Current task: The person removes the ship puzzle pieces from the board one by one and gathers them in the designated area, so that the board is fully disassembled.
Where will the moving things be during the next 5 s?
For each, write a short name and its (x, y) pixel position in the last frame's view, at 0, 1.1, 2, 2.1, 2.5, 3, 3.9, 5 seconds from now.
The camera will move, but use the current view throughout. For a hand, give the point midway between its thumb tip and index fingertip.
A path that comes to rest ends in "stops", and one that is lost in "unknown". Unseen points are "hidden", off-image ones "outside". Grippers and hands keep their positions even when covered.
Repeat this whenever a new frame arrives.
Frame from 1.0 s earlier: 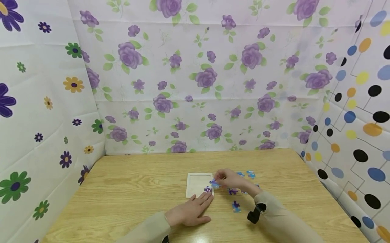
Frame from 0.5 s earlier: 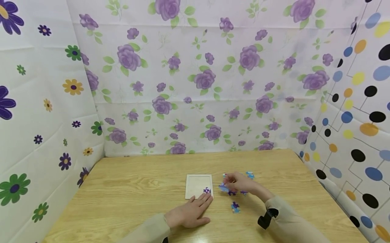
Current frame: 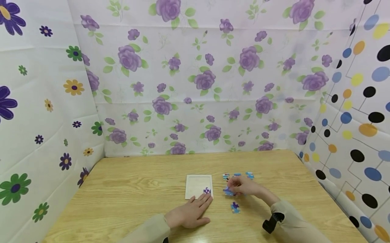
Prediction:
blue and purple puzzle piece: (229, 192) (249, 204) stops
right hand: (226, 187) (245, 196) (245, 201) (244, 201) (237, 193) (224, 188) (203, 186) (205, 182)

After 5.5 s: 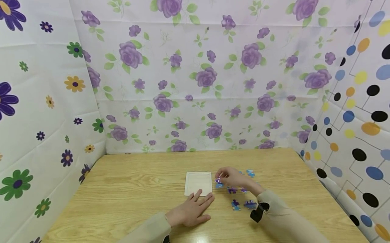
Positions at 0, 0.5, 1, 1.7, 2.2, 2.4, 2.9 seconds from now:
purple, white and blue puzzle piece: (219, 183) (229, 183) (239, 187) (249, 189) (258, 195) (261, 198) (264, 202)
right hand: (214, 177) (225, 176) (234, 180) (243, 182) (252, 187) (255, 190) (257, 194)

